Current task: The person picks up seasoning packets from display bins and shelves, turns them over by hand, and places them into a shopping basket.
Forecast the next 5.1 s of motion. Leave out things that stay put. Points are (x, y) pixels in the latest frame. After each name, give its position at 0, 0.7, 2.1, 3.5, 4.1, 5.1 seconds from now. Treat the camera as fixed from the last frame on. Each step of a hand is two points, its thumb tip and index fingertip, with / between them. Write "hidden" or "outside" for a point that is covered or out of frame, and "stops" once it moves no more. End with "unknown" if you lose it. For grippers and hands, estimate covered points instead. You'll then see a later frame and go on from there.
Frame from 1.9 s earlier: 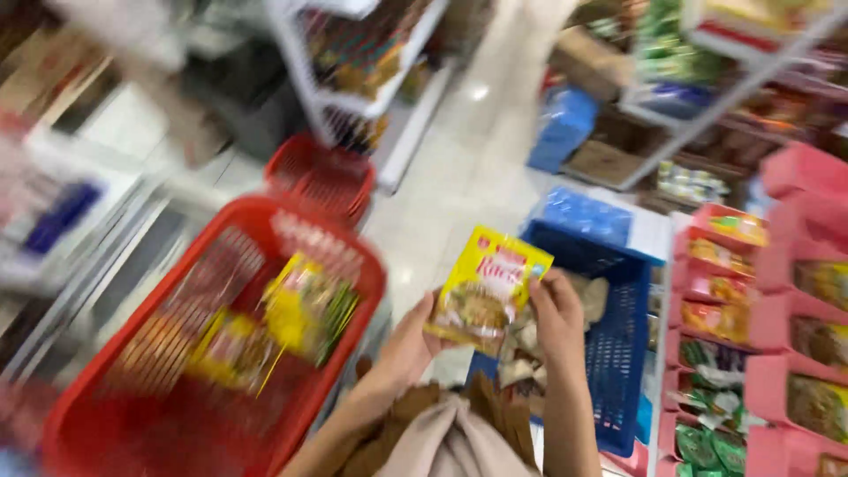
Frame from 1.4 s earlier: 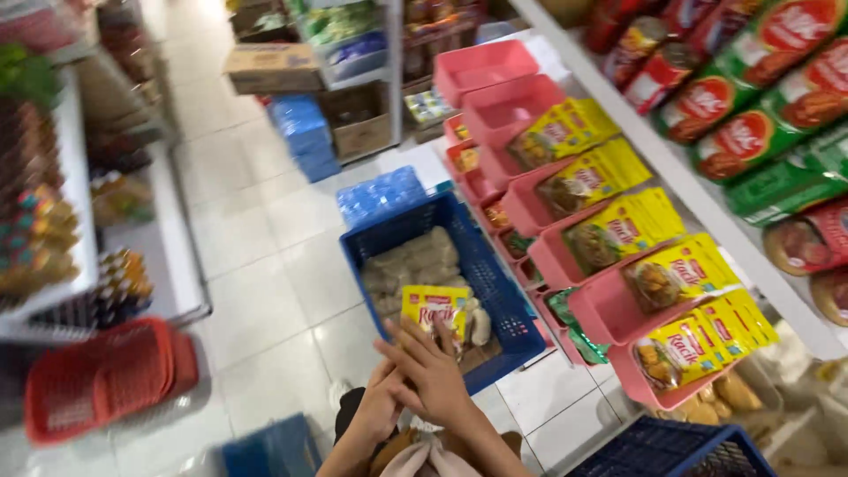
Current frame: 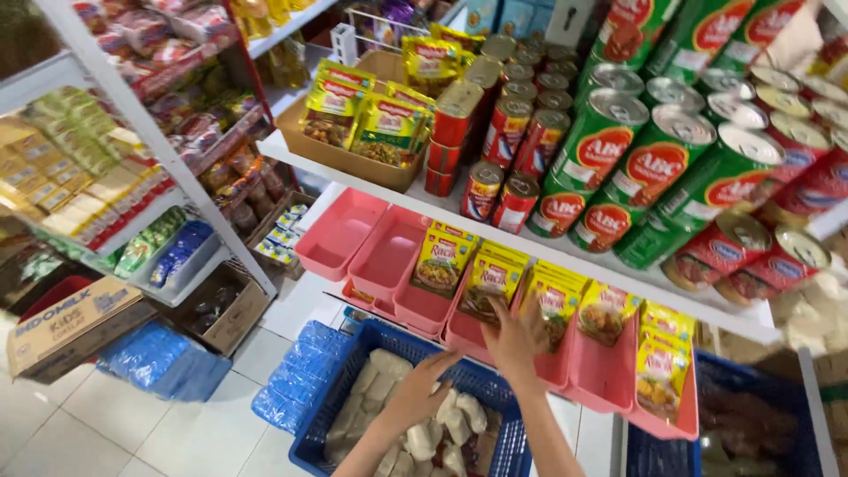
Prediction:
yellow Racik packet with brown food picture: (490, 282) (490, 306) (490, 306) (490, 306) (490, 306) hidden
yellow Racik packet with brown food picture: hidden hidden outside outside (325, 407) (482, 297)
left hand: (449, 385)/(457, 354) outside outside outside (307, 404)/(340, 404) (450, 396)/(451, 360)
right hand: (485, 326)/(494, 301) outside/(465, 461) outside outside (358, 415)/(375, 378) (478, 331)/(478, 306)

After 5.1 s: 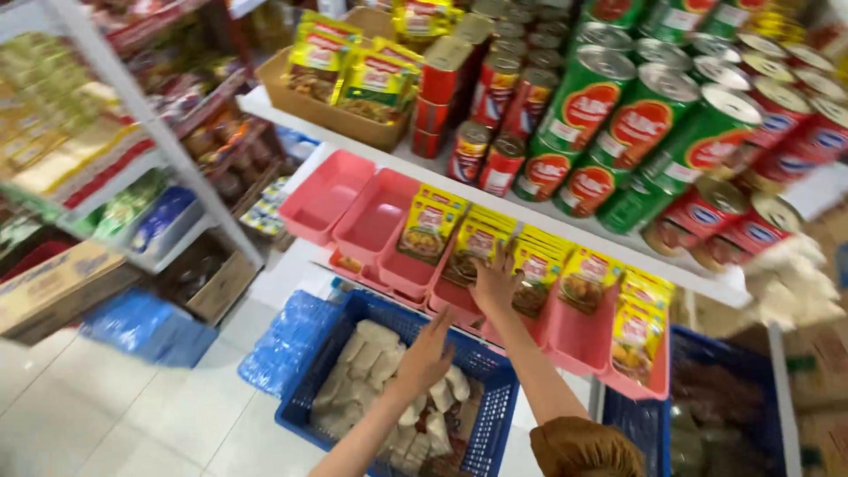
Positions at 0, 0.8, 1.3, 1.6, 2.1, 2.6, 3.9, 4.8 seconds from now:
yellow Racik packet with brown food picture: hidden hidden outside outside outside outside outside (507, 281)
left hand: (450, 351)/(449, 316) outside outside outside outside outside outside (468, 357)/(460, 328)
right hand: (473, 287)/(471, 262) (384, 466)/(371, 450) outside outside outside outside outside (514, 316)/(517, 308)

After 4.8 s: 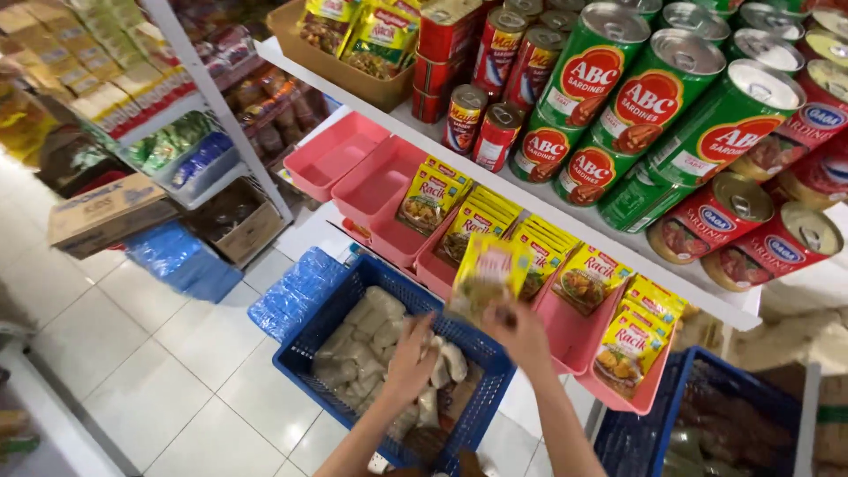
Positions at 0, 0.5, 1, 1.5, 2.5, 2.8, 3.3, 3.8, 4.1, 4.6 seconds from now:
yellow Racik packet with brown food picture: (486, 281) (468, 229) (467, 231) (466, 224) stops
left hand: (431, 349)/(431, 318) (429, 300)/(440, 283) (417, 326)/(429, 296) outside outside outside outside outside outside outside/(446, 476)
right hand: (490, 319)/(496, 311) (460, 249)/(458, 231) (452, 264)/(450, 246) (410, 448)/(398, 435) outside outside outside outside outside outside/(471, 453)

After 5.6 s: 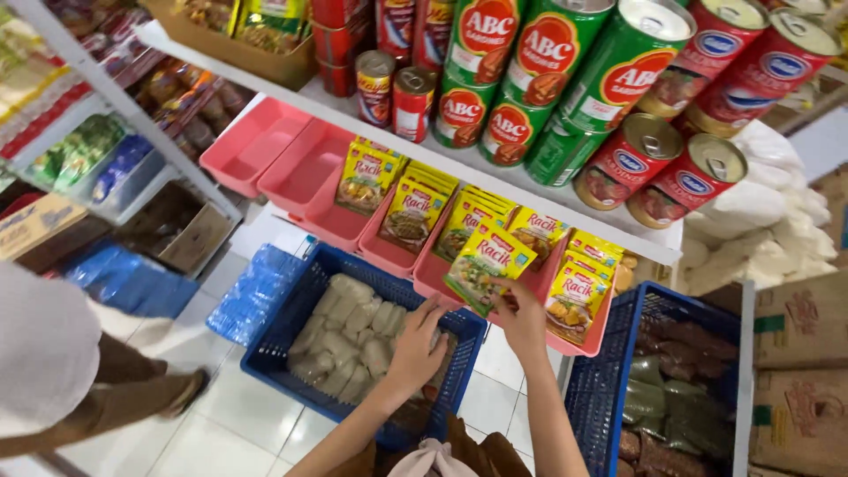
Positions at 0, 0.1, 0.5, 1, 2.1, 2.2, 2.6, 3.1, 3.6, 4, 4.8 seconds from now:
yellow and green Racik Sayur Lodeh packet: (489, 266) (473, 262) (398, 247) (295, 148) (311, 140) stops
left hand: (444, 335)/(448, 305) (434, 312)/(424, 275) (365, 267)/(361, 248) (269, 223)/(275, 205) (288, 463)/(277, 442) outside outside outside outside outside outside
right hand: (494, 298)/(493, 280) (478, 294)/(477, 276) (415, 279)/(412, 263) (313, 164)/(311, 150) (332, 417)/(317, 405) (340, 455)/(321, 447) outside outside outside outside outside

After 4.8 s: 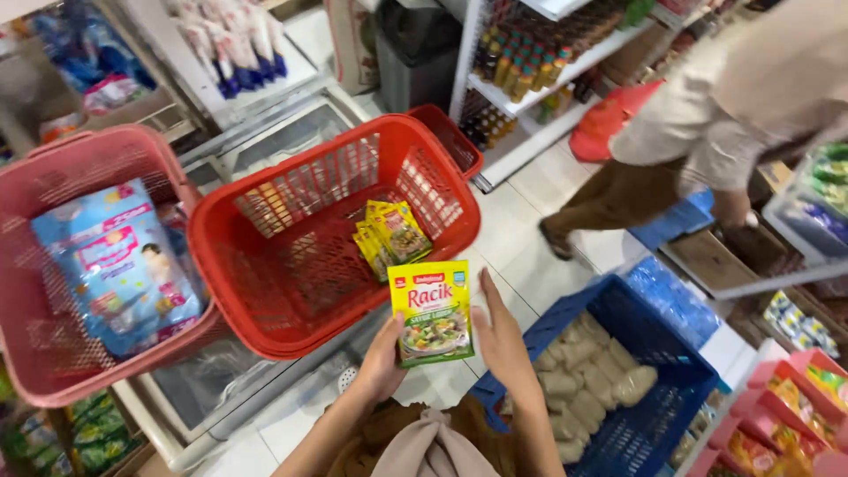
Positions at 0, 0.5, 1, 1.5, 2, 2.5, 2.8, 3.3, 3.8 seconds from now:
yellow and green Racik Sayur Lodeh packet: (431, 313) (446, 315) (386, 279) (338, 264) (303, 262) (306, 303) (332, 338) (479, 463) outside
left hand: (399, 315)/(420, 309) (420, 298)/(435, 305) (362, 310)/(372, 295) (287, 271)/(317, 276) (282, 270)/(306, 274) (263, 283)/(263, 255) (321, 301)/(326, 268) (476, 431)/(489, 387) outside
right hand: (477, 310)/(486, 271) (474, 347)/(467, 329) (409, 314)/(404, 296) (366, 288)/(361, 273) (324, 289)/(323, 278) (350, 326)/(348, 313) (373, 358)/(370, 348) outside outside

